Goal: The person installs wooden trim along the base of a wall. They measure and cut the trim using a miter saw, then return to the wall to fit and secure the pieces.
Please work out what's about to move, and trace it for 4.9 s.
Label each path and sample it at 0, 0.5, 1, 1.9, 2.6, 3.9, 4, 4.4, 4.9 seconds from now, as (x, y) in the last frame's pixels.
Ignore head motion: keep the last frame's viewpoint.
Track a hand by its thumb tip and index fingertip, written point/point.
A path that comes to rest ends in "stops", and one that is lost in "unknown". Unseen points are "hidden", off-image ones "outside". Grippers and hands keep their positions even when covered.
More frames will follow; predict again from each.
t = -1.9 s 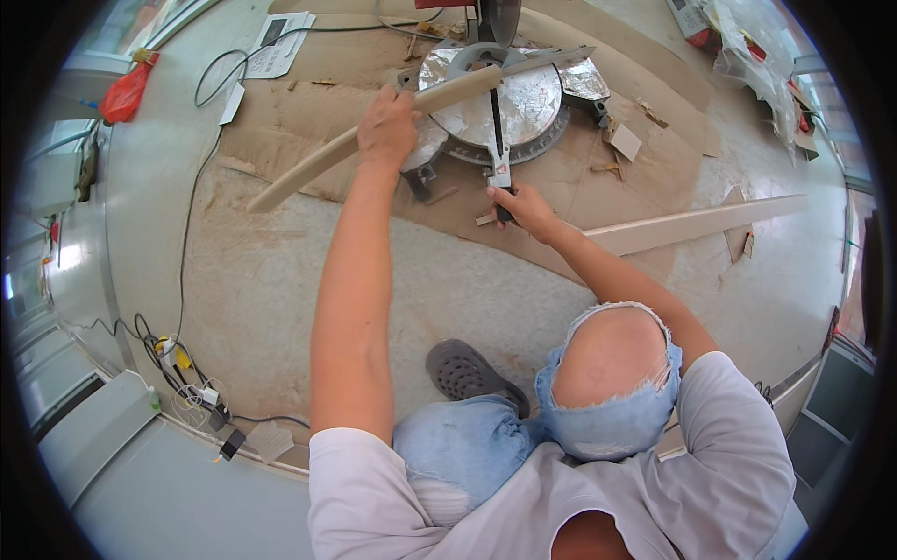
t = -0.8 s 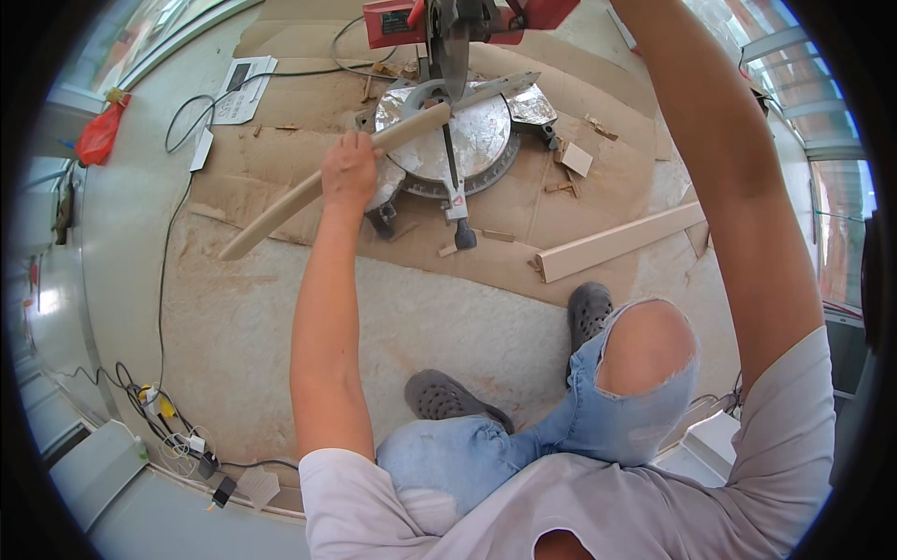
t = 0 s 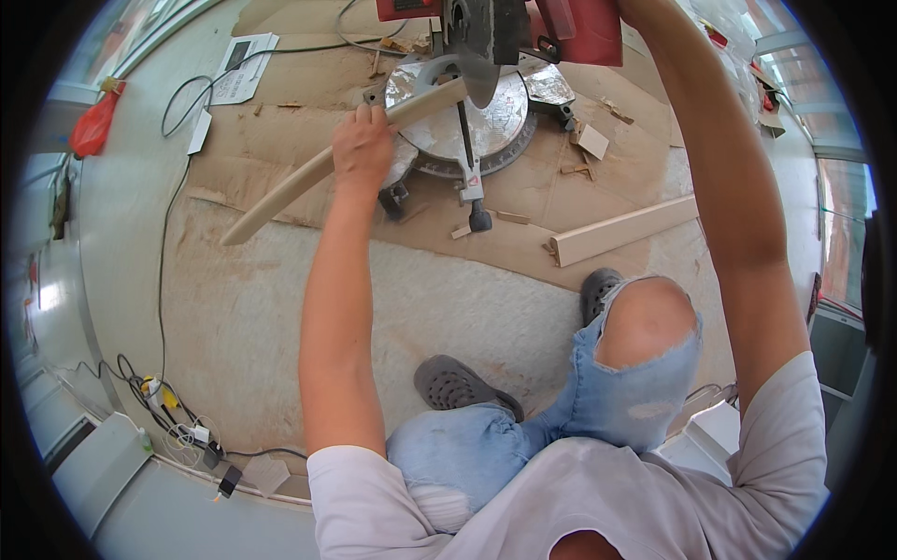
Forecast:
short wooden trim board: (342, 151) (340, 150) (340, 150) (311, 283) (303, 326) (337, 155) stops
long wooden trim board: (680, 210) (680, 210) (680, 210) (680, 210) (699, 220) (671, 218) stops
red and silver miter saw: (474, 77) (482, 84) (473, 97) (460, 70) (460, 70) (475, 65) (485, 65) (482, 65) (480, 77)
left hand: (393, 128)/(381, 123) (392, 127)/(381, 121) (393, 126)/(381, 122) (315, 297)/(303, 278) (305, 333)/(293, 308) (384, 137)/(375, 128) (387, 137)/(379, 127) (389, 134)/(380, 126) (391, 130)/(380, 123)
right hand: outside outside (568, 89)/(573, 77) (608, 168)/(608, 152) (629, 240)/(633, 224) outside outside outside outside

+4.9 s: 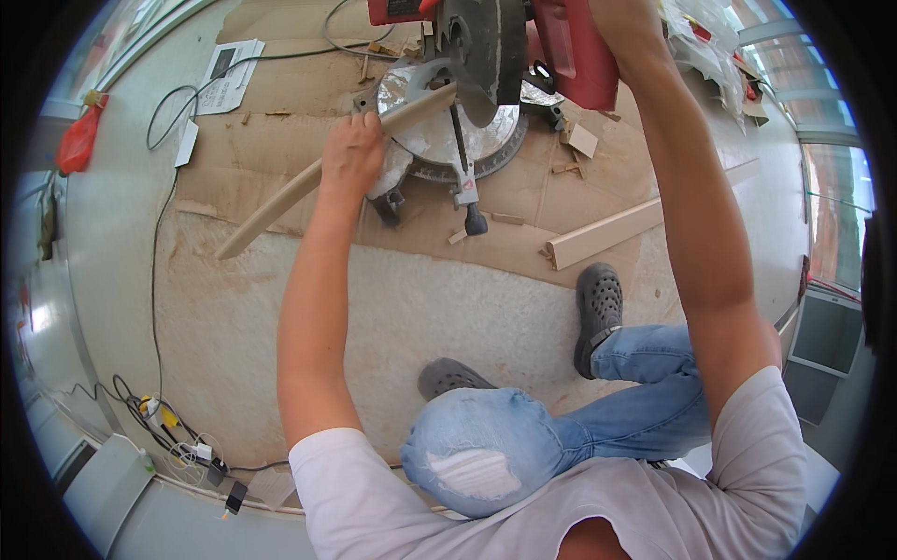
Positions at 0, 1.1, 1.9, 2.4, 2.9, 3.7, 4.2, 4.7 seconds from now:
short wooden trim board: (334, 162) (331, 163) (339, 246) (453, 310) (429, 358) hidden hidden hidden
long wooden trim board: (652, 213) (652, 213) (652, 213) (652, 213) (658, 208) (829, 194) hidden hidden
red and silver miter saw: (474, 81) (478, 108) (447, 70) (432, 79) stops
left hand: (385, 136)/(374, 129) (385, 130)/(375, 126) (339, 264)/(324, 224) (460, 336)/(434, 287) (428, 381)/(416, 348) unknown
right hand: outside (571, 107)/(581, 88) outside (581, 237)/(577, 251) (614, 237)/(611, 214) (853, 218)/(843, 190) unknown

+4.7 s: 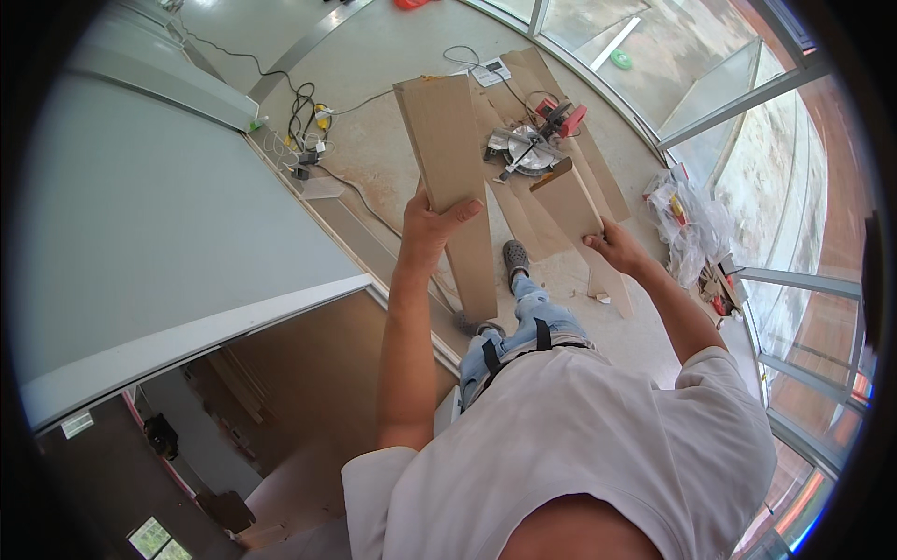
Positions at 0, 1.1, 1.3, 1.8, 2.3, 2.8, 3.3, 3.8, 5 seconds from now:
short wooden trim board: (457, 196) (286, 483) (259, 487) (190, 475) (174, 429) (141, 388) (175, 374) (152, 355) (135, 381)
long wooden trim board: (596, 241) (307, 350) (280, 366) (190, 335) (181, 302) (178, 300) (157, 274) (119, 285) (98, 329)
left hand: (479, 207)/(466, 186) (266, 494)/(276, 473) (246, 495)/(251, 482) (182, 475)/(188, 472) (168, 429)/(177, 427) (133, 381)/(142, 381) (172, 372)/(179, 378) (149, 358)/(157, 361) (132, 377)/(135, 379)
right hand: (584, 243)/(590, 229) (314, 354)/(326, 335) (282, 366)/(293, 346) (196, 331)/(214, 319) (184, 301)/(202, 295) (177, 308)/(191, 299) (157, 279)/(165, 273) (120, 287)/(125, 283) (101, 327)/(102, 322)

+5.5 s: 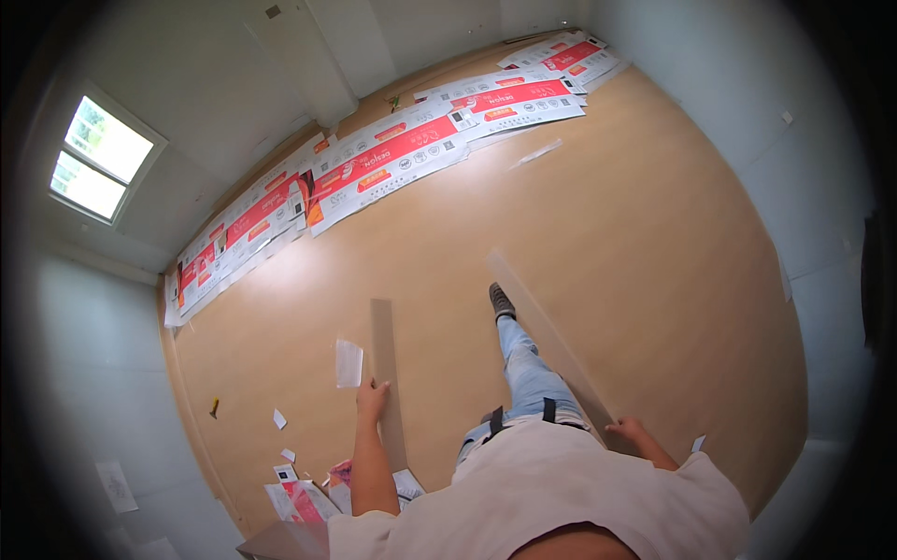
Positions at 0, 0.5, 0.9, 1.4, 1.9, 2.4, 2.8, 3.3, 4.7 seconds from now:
short wooden trim board: (387, 385) (421, 329) (394, 214) (366, 105) (371, 99) (361, 127) (357, 127) stops
long wooden trim board: (591, 406) (565, 206) (524, 126) (497, 64) (460, 42) (444, 75) (436, 82) (427, 83) (428, 81)
left hand: (389, 386)/(378, 386) (432, 343)/(425, 348) (392, 213)/(388, 219) (367, 106)/(362, 111) (371, 100)/(368, 104) (362, 126)/(360, 127) stops
right hand: (605, 427)/(617, 426) (569, 216)/(582, 218) (540, 134)/(549, 135) (510, 62)/(516, 61) (471, 35)/(474, 35) (457, 63)/(457, 61) (451, 67)/(452, 65) (443, 69)/(447, 66) (442, 64)/(443, 68)

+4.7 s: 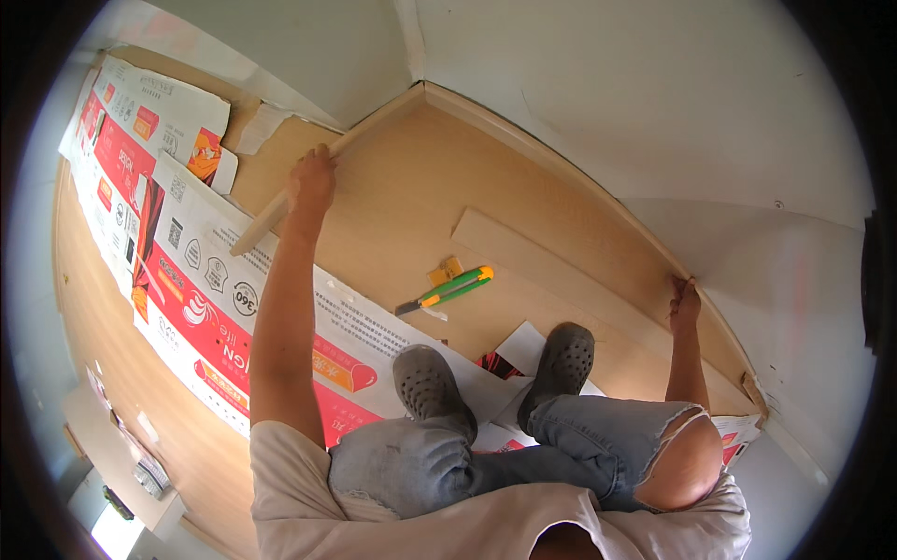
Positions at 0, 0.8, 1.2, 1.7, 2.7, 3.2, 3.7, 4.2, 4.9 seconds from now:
short wooden trim board: (325, 158) (325, 159) (323, 162) (327, 159) (308, 131) (308, 126) (299, 139) (322, 155) (324, 161)
long wooden trim board: (638, 234) (633, 225) (635, 226) (638, 228) (660, 261) (655, 246) (650, 248) (643, 239) (632, 221)
left hand: (339, 157)/(328, 157) (362, 138)/(345, 139) (361, 137)/(345, 140) (365, 137)/(346, 139) (319, 141)/(299, 144) (321, 137)/(309, 139) (310, 157)/(301, 147) (346, 146)/(325, 152) (352, 144)/(331, 150)
right hand: (693, 279)/(681, 277) (694, 279)/(679, 277) (693, 278)/(679, 280) (693, 279)/(680, 283) (673, 261)/(662, 266) (670, 252)/(661, 253) (656, 258)/(654, 254) (692, 279)/(677, 283) (694, 277)/(678, 284)

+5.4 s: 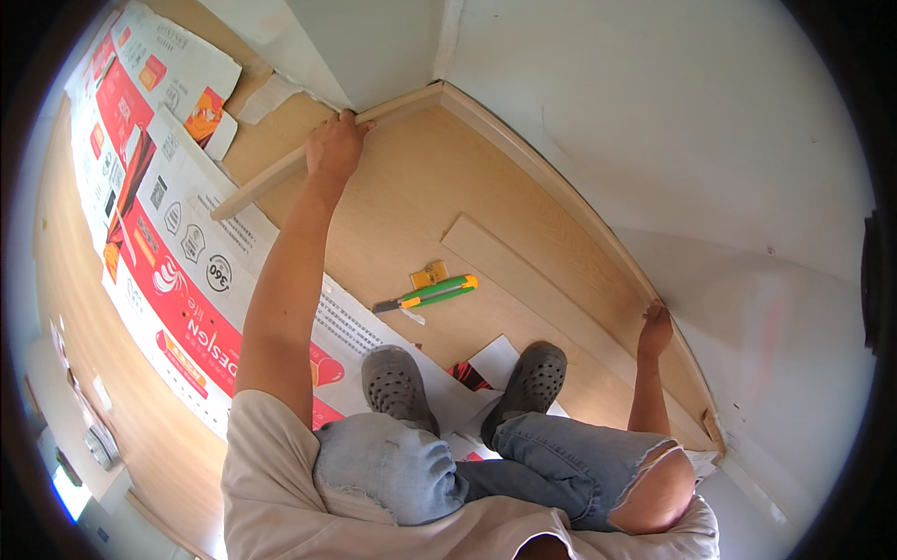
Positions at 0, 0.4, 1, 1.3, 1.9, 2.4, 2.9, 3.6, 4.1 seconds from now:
short wooden trim board: (322, 144) (326, 142) (327, 144) (326, 141) (324, 143) (324, 141) (328, 136) outside outside
long wooden trim board: (617, 251) (617, 246) (615, 244) (613, 244) (614, 245) (615, 245) (620, 249) (663, 343) hidden
left hand: (374, 122)/(350, 125) (376, 121)/(350, 126) (376, 124)/(350, 126) (374, 122)/(350, 125) (375, 121)/(350, 125) (374, 121)/(350, 125) (356, 125)/(346, 122) (376, 553)/(376, 544) outside
right hand: (656, 304)/(656, 303) (622, 261)/(631, 255) (621, 257)/(629, 257) (620, 258)/(629, 258) (620, 258)/(628, 259) (618, 257)/(628, 260) (616, 258)/(625, 255) (718, 351)/(725, 358) (422, 544)/(453, 551)

